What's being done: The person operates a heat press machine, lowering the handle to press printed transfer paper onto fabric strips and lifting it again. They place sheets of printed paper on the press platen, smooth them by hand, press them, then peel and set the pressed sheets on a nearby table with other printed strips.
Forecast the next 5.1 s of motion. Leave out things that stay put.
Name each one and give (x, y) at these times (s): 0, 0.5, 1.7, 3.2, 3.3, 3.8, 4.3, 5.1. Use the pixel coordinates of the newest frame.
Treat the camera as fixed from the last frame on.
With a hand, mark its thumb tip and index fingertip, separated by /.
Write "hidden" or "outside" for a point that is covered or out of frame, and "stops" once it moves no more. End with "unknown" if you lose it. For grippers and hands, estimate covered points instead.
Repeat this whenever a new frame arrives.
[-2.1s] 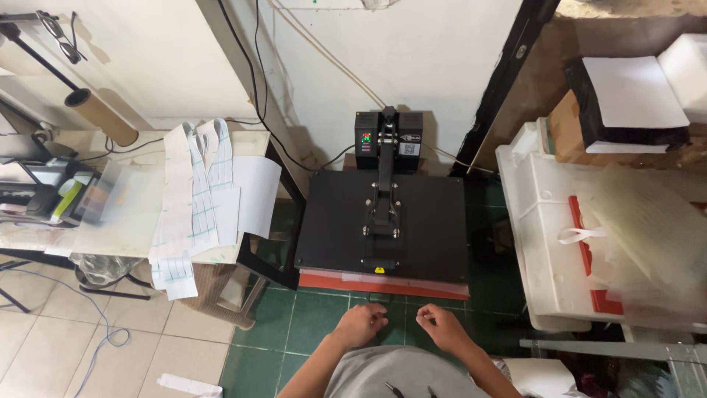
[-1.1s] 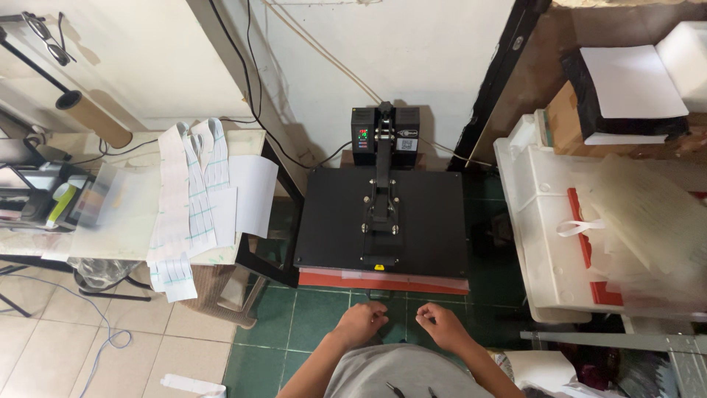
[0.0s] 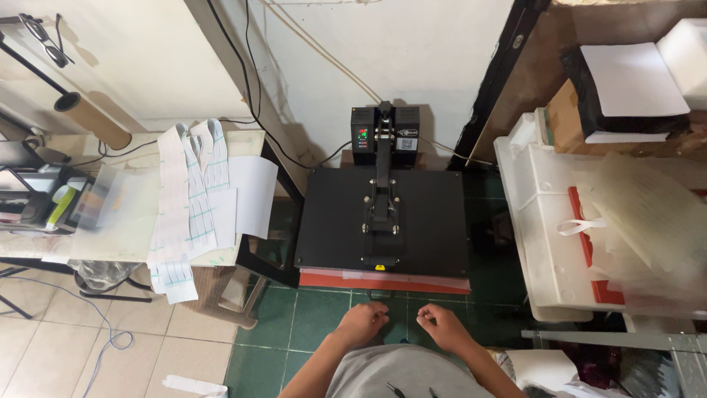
left hand: (386, 320)/(385, 313) (385, 320)/(384, 313) (387, 322)/(387, 312) (388, 324)/(387, 314) (386, 323)/(386, 314) (362, 313)/(361, 304) (335, 289)/(337, 286) (316, 265)/(322, 264)
right hand: (418, 318)/(420, 316) (418, 319)/(420, 318) (420, 320)/(422, 318) (418, 319)/(420, 321) (416, 320)/(419, 323) (394, 314)/(397, 310) (374, 291)/(376, 291) (386, 290)/(390, 287)

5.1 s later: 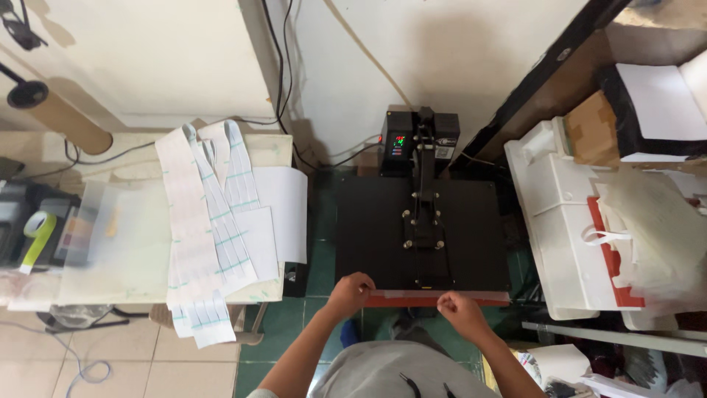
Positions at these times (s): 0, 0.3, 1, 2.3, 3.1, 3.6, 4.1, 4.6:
left hand: (367, 288)/(373, 287) (374, 289)/(369, 278) stops
right hand: (437, 308)/(439, 304) (428, 296)/(432, 278) (414, 310)/(415, 296) (410, 312)/(411, 298) (413, 315)/(415, 301) (411, 314)/(413, 302) (411, 309)/(413, 298) (409, 308)/(410, 297)

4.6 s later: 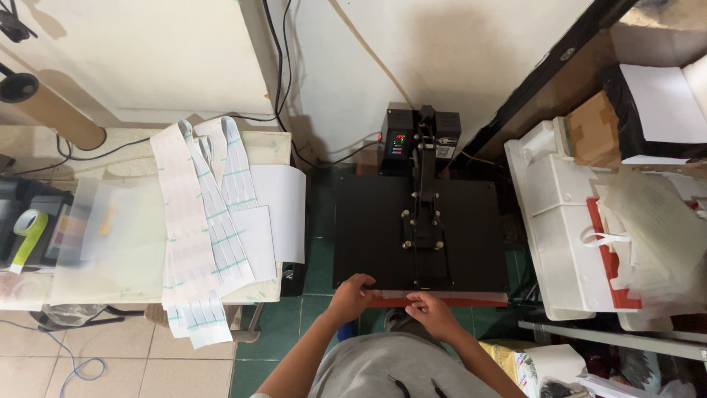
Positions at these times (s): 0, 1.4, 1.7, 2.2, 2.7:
left hand: (376, 293)/(371, 282) (374, 296)/(370, 287) (382, 295)/(380, 286) (389, 291)/(385, 285) (483, 287)/(482, 289)
right hand: (408, 308)/(409, 297) (410, 321)/(412, 307) (420, 320)/(423, 307) (430, 313)/(433, 300) (447, 292)/(448, 279)

